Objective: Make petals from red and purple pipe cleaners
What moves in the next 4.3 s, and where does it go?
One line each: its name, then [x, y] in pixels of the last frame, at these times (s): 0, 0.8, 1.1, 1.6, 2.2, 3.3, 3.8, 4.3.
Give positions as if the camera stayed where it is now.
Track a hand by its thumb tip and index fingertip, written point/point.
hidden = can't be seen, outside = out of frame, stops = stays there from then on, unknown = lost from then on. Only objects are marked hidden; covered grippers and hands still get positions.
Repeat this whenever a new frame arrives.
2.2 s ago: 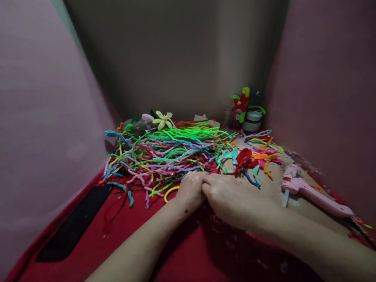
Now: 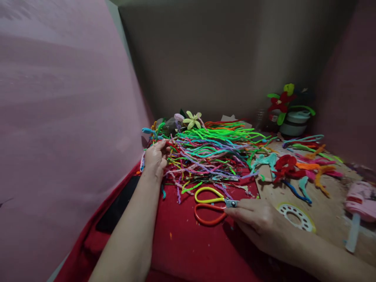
red pipe cleaner: [171, 146] [160, 145] [157, 149] [153, 146] [157, 134] [221, 164] [217, 166] [217, 163]
left hand: [165, 139]/[166, 141] [152, 134]/[153, 133] [146, 139]/[145, 138] [139, 134]/[140, 131] [133, 131]/[134, 130] [203, 149]/[206, 148] [198, 147]/[200, 144] [193, 144]/[196, 143]
right hand: [237, 214]/[225, 215] [237, 214]/[225, 213] [236, 214]/[225, 213] [221, 181]/[210, 176] [194, 169]/[192, 165] [263, 158]/[252, 158] [264, 158]/[253, 159] [273, 153]/[262, 159]

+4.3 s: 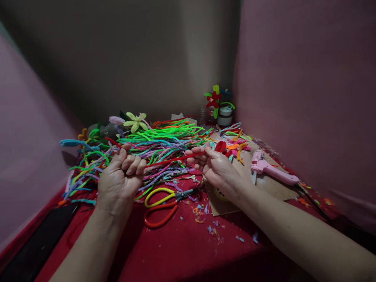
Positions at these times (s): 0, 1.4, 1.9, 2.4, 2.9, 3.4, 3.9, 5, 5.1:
red pipe cleaner: [157, 164] [157, 161] [177, 177] [167, 176] [169, 176] [178, 164] [179, 169] [179, 171] [176, 173]
left hand: [128, 150]/[130, 148] [144, 153]/[145, 147] [173, 170]/[177, 159] [169, 172]/[179, 164] [168, 169]/[169, 163] [169, 159]/[172, 163] [174, 166]/[174, 162] [179, 170]/[179, 166] [179, 170]/[179, 167]
right hand: [206, 144]/[197, 151] [213, 144]/[204, 145] [211, 144]/[204, 144] [200, 151]/[196, 148] [180, 186]/[167, 184] [189, 161]/[182, 166] [190, 162]/[184, 164] [190, 162]/[189, 164] [189, 163]/[188, 165]

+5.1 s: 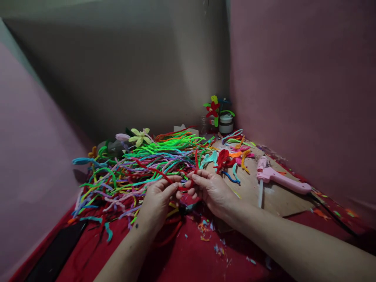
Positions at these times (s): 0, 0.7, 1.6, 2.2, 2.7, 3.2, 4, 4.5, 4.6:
red pipe cleaner: [178, 187] [180, 187] [184, 189] [170, 179] [64, 169] [67, 209] [100, 190] stops
left hand: [182, 183]/[182, 179] [171, 176]/[177, 176] [155, 172]/[160, 171] [134, 168]/[141, 167] [18, 186]/[33, 180] [57, 198]/[32, 200] [195, 179]/[200, 181] [190, 184]/[192, 185] [188, 184]/[190, 184]
right hand: [190, 176]/[190, 177] [198, 170]/[200, 171] [207, 159]/[209, 163] [215, 153]/[211, 153] [212, 155]/[209, 152] [209, 154]/[206, 154] [203, 162]/[200, 167] [198, 170]/[198, 177] [197, 170]/[199, 179]

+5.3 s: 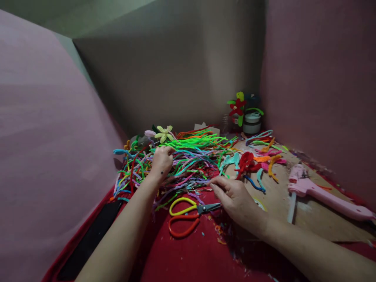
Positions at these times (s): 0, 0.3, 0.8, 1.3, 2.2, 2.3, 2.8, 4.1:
purple pipe cleaner: hidden hidden [177, 156] [180, 154] [229, 195] [230, 198] [231, 202] [244, 184]
left hand: [170, 154]/[176, 152] [174, 153]/[177, 154] [174, 152]/[176, 153] [176, 158]/[177, 159] [225, 223]/[227, 226] [226, 225]/[230, 230] [223, 236]/[231, 241] [225, 242]/[215, 262]
right hand: [211, 185]/[207, 191] [209, 194]/[203, 196] [208, 195]/[204, 201] [207, 181]/[199, 182] [236, 153]/[234, 152] [235, 153]/[233, 152] [240, 149]/[241, 148] [248, 148]/[250, 146]

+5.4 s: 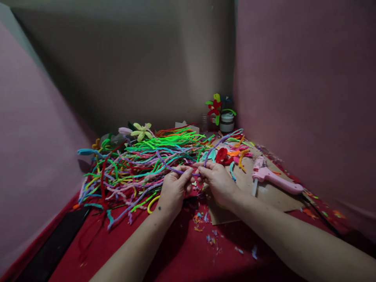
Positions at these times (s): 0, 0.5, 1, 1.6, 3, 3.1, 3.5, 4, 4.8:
purple pipe cleaner: [194, 173] [194, 175] [190, 176] [186, 172] [183, 172] [182, 172] [182, 174] [181, 176] [188, 176]
left hand: [193, 167]/[193, 172] [193, 172]/[192, 175] [195, 173]/[193, 171] [190, 171]/[189, 177] [191, 173]/[188, 174] [191, 173]/[189, 178] [186, 170]/[179, 177] [183, 170]/[174, 178] [193, 175]/[189, 182]
right hand: [197, 168]/[195, 166] [198, 167]/[196, 165] [193, 178]/[193, 186] [193, 180]/[189, 187] [190, 178]/[195, 177] [190, 177]/[195, 178] [189, 186]/[196, 193] [186, 188]/[189, 195] [193, 183]/[192, 187]

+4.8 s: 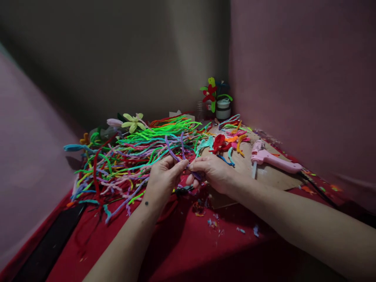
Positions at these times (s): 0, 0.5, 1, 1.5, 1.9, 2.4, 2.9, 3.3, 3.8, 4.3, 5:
purple pipe cleaner: [184, 163] [184, 161] [183, 167] [181, 168] [180, 172] [186, 164] [182, 164] [180, 168] [182, 171] [185, 170] [190, 175]
left hand: [190, 162]/[186, 169] [182, 164]/[189, 163] [184, 172]/[183, 176] [181, 165]/[178, 164] [181, 167]/[183, 169] [185, 166]/[180, 175] [181, 162]/[176, 170] [181, 170]/[172, 178] [184, 170]/[178, 177] [184, 166]/[181, 171] [187, 165]/[185, 168]
right hand: [190, 170]/[189, 174] [190, 168]/[190, 173] [189, 174]/[192, 180] [190, 167]/[188, 177] [188, 171]/[191, 181] [191, 171]/[193, 181] [187, 167]/[185, 175] [185, 170]/[178, 166] [187, 171]/[184, 175] [185, 177]/[188, 184] [188, 173]/[189, 180]

